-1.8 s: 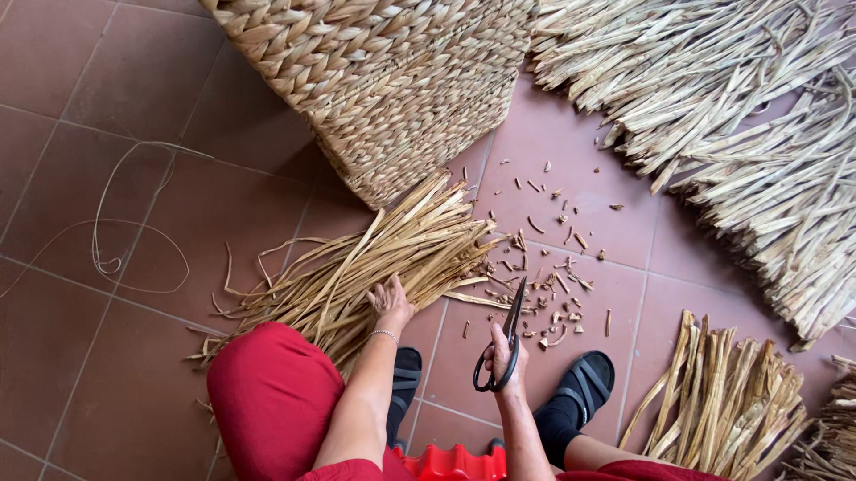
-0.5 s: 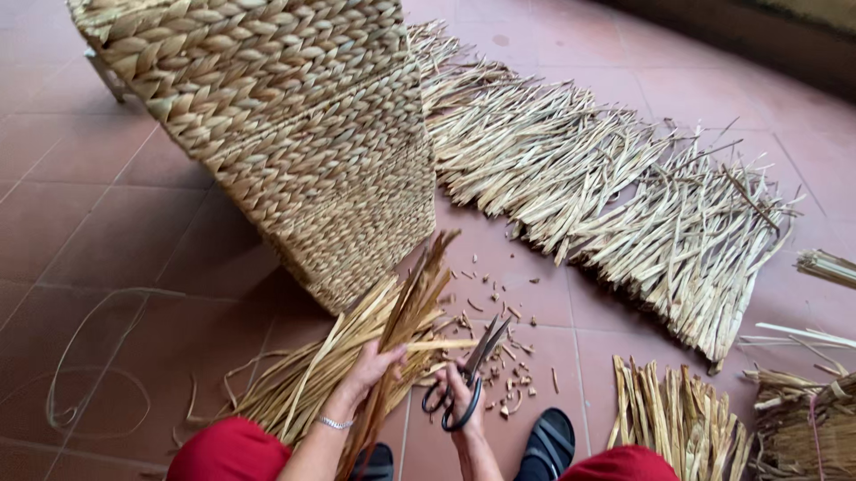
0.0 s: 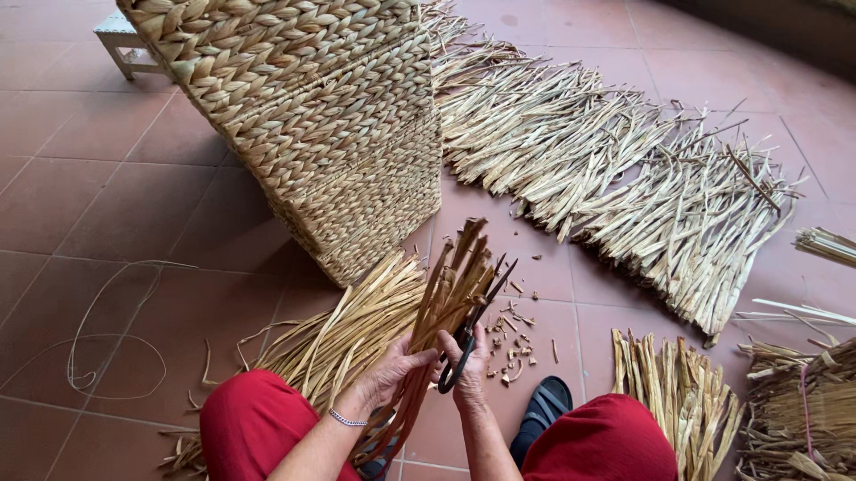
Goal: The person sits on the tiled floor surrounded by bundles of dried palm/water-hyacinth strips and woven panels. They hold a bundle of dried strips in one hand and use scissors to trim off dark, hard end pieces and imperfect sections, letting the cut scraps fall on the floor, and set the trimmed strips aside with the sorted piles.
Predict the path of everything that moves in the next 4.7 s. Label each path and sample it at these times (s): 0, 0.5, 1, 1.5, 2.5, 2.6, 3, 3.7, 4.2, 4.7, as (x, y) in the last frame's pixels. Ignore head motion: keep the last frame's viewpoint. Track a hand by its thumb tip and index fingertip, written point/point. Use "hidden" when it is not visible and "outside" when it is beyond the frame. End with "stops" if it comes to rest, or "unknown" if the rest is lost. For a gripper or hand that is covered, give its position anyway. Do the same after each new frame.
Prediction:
black-handled metal scissors: (469, 325) (487, 325) (469, 338) (473, 339) (470, 332) (473, 332) (472, 332) (487, 334) (486, 328) (470, 350)
handful of dried brown strips: (428, 331) (454, 331) (434, 342) (432, 343) (430, 342) (427, 343) (427, 342) (433, 351) (441, 349) (413, 341)
left hand: (434, 351)/(438, 337) (442, 385)/(439, 338) (435, 292)/(445, 288) (436, 308)/(439, 304) (445, 321)/(450, 314) (443, 319)/(447, 314) (445, 325)/(446, 318) (452, 348)/(464, 325) (465, 350)/(468, 334) (432, 324)/(429, 320)
right hand: (439, 327)/(454, 314) (451, 324)/(466, 309) (437, 343)/(438, 328) (445, 335)/(443, 323) (436, 341)/(446, 320) (439, 339)/(447, 320) (436, 337)/(451, 321) (464, 320)/(471, 309) (470, 323)/(463, 325) (474, 347)/(455, 339)

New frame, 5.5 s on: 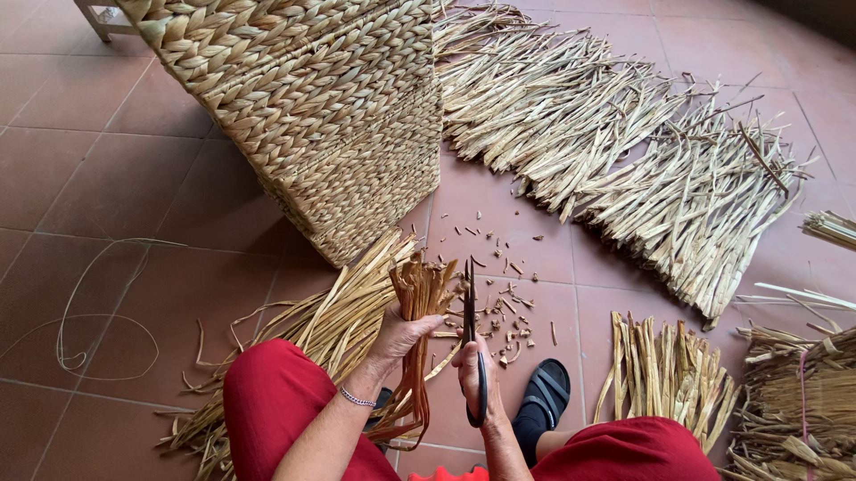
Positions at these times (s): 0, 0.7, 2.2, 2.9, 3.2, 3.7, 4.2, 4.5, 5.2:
black-handled metal scissors: (472, 339) (470, 339) (472, 338) (467, 338) (478, 338) (460, 342) (457, 348) (465, 340) (469, 339)
left hand: (439, 318)/(436, 316) (440, 313)/(438, 314) (440, 310)/(445, 304) (439, 327)/(444, 307) (440, 323)/(442, 315) (437, 317)/(442, 316) (443, 323)/(408, 277) (434, 325)/(420, 279) (427, 322)/(423, 317)
right hand: (471, 338)/(457, 326) (467, 344)/(462, 330) (474, 340)/(455, 331) (469, 341)/(459, 338) (478, 339)/(458, 339) (454, 351)/(456, 329) (440, 354)/(459, 328) (462, 341)/(452, 333) (467, 340)/(466, 328)

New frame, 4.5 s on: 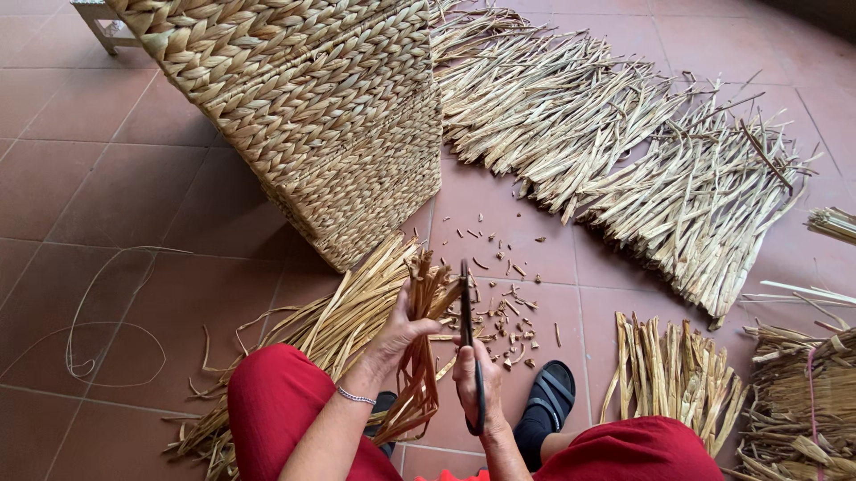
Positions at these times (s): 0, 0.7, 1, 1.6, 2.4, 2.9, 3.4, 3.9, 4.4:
black-handled metal scissors: (468, 342) (472, 341) (480, 341) (469, 341) (475, 340) (499, 339) (524, 335) (513, 336) (506, 335)
handful of dried brown strips: (420, 337) (409, 338) (410, 337) (420, 339) (420, 337) (440, 336) (455, 349) (445, 354) (448, 355)
left hand: (437, 328)/(422, 282) (430, 325)/(426, 320) (433, 323)/(433, 318) (449, 328)/(443, 324) (444, 324)/(440, 310) (463, 335)/(447, 313) (467, 359)/(471, 330) (464, 349)/(470, 345) (464, 355)/(471, 343)
right hand: (465, 343)/(455, 335) (470, 342)/(469, 330) (481, 337)/(466, 343) (464, 349)/(470, 325) (467, 343)/(471, 340) (455, 345)/(483, 321) (488, 335)/(506, 319) (475, 343)/(495, 319) (469, 341)/(489, 320)

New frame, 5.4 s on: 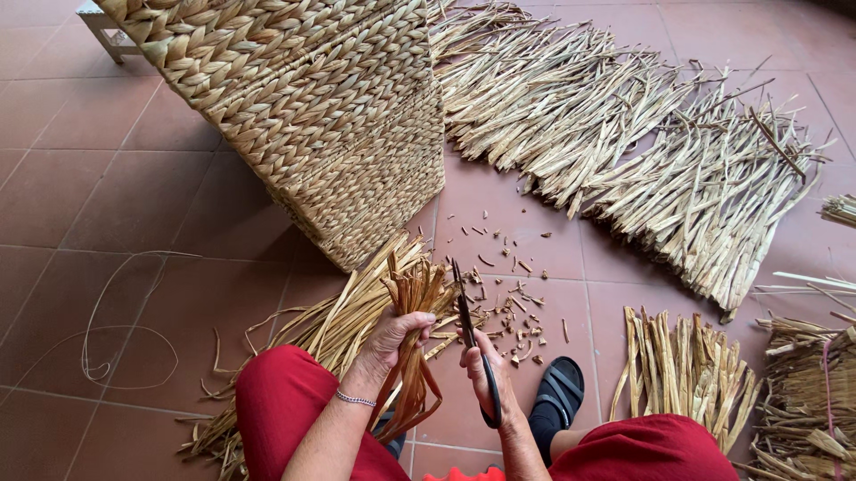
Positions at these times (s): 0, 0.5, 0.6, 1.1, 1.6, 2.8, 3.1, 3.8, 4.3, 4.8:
black-handled metal scissors: (469, 339) (476, 341) (483, 340) (473, 342) (476, 342) (477, 343) (477, 343) (494, 335) (508, 336) (517, 335)
handful of dried brown strips: (413, 337) (412, 337) (412, 337) (415, 331) (421, 331) (421, 332) (417, 332) (417, 330) (451, 339) (449, 347)
left hand: (431, 317)/(427, 319) (430, 316)/(429, 315) (432, 314)/(432, 313) (443, 322)/(444, 316) (453, 324)/(447, 317) (448, 331)/(448, 321) (437, 330)/(434, 333) (442, 326)/(437, 306) (465, 345)/(441, 290) (469, 351)/(475, 331)
right hand: (470, 346)/(461, 330) (478, 342)/(462, 342) (484, 341)/(467, 342) (467, 348)/(475, 326) (468, 344)/(474, 337) (464, 349)/(480, 327) (460, 355)/(485, 327) (481, 341)/(478, 338) (469, 347)/(492, 321) (482, 343)/(501, 318)

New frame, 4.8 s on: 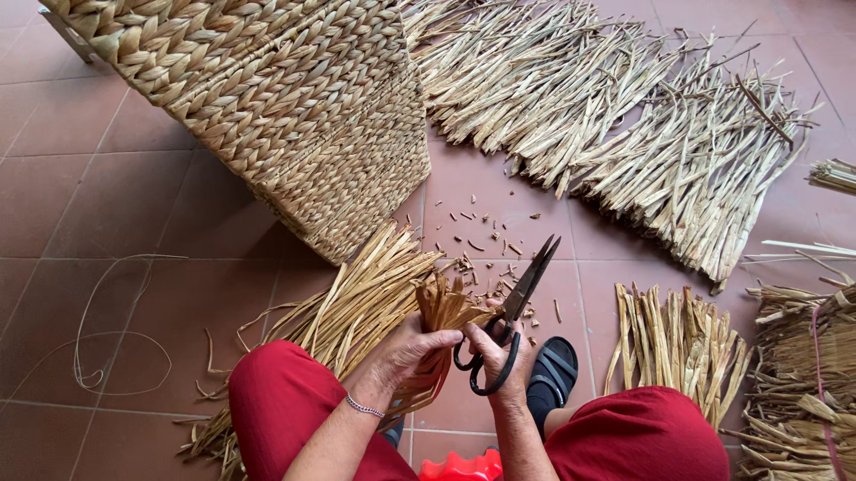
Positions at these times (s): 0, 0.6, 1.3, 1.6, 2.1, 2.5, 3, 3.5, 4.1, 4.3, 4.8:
black-handled metal scissors: (507, 318) (496, 319) (489, 328) (471, 326) (470, 331) (479, 335) (502, 322) (500, 322) (495, 316) (486, 321) (484, 328)
left hand: (459, 337)/(465, 317) (451, 330)/(455, 316) (445, 328)/(430, 276) (437, 336)/(427, 279) (430, 340)/(437, 298) (433, 335)/(422, 282) (440, 354)/(452, 334) (453, 348)/(472, 330) (468, 356)/(469, 342) (461, 336)/(455, 328) (459, 338)/(455, 327)
right hand: (472, 328)/(491, 302) (472, 324)/(482, 307) (474, 336)/(483, 308) (461, 353)/(480, 306) (456, 367)/(472, 311) (467, 347)/(476, 318) (463, 348)/(490, 303) (459, 349)/(489, 300) (472, 338)/(499, 297) (470, 356)/(498, 303) (473, 361)/(491, 313)

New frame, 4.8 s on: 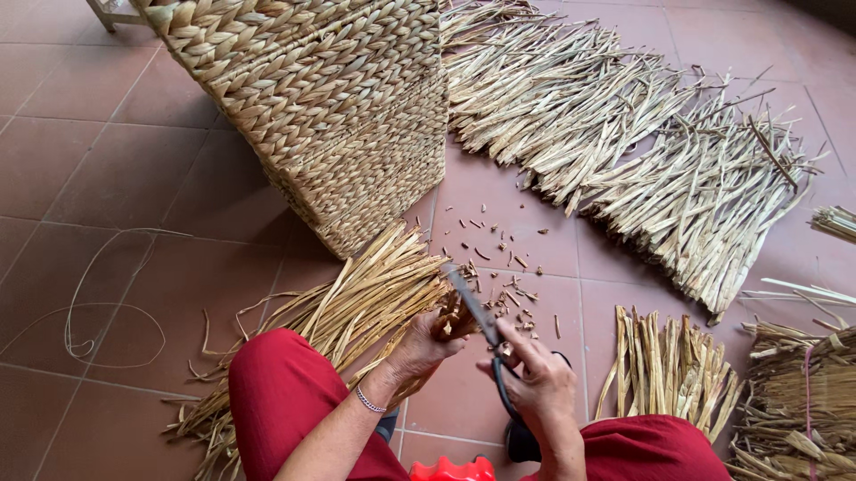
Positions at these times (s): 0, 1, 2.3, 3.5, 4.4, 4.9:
black-handled metal scissors: (491, 334) (501, 330) (436, 357) (451, 393) (438, 355) (438, 354)
handful of dried brown strips: (441, 334) (427, 326) (357, 114) (417, 320) (390, 280) (382, 271)
left hand: (463, 343)/(460, 331) (454, 319)/(456, 312) (356, 33)/(353, 17) (351, 356)/(335, 321) (415, 282)/(418, 286) (398, 270)/(400, 281)
right hand: (478, 366)/(500, 320) (483, 347)/(509, 311) (413, 367)/(432, 352) (423, 302)/(411, 309) (429, 378)/(445, 356) (417, 356)/(435, 341)

